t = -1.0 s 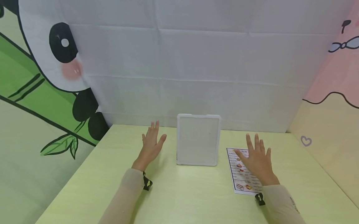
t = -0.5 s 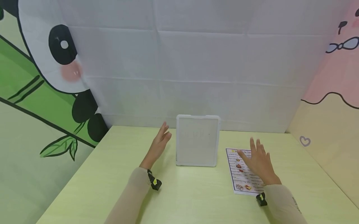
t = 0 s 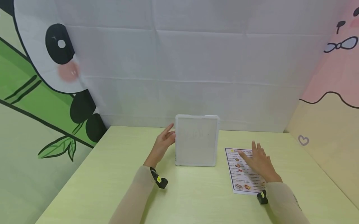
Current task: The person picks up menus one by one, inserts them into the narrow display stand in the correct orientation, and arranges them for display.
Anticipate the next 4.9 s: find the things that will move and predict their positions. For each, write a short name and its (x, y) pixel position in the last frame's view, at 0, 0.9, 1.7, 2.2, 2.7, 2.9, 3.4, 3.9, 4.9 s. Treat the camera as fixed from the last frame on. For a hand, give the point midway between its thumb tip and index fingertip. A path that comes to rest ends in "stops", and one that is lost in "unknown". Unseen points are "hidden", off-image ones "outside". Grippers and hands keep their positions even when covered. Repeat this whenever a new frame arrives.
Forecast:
right hand: (241, 147) (242, 155) (242, 159) (242, 160) (244, 158) (244, 160) (246, 158) (246, 157) (248, 154)

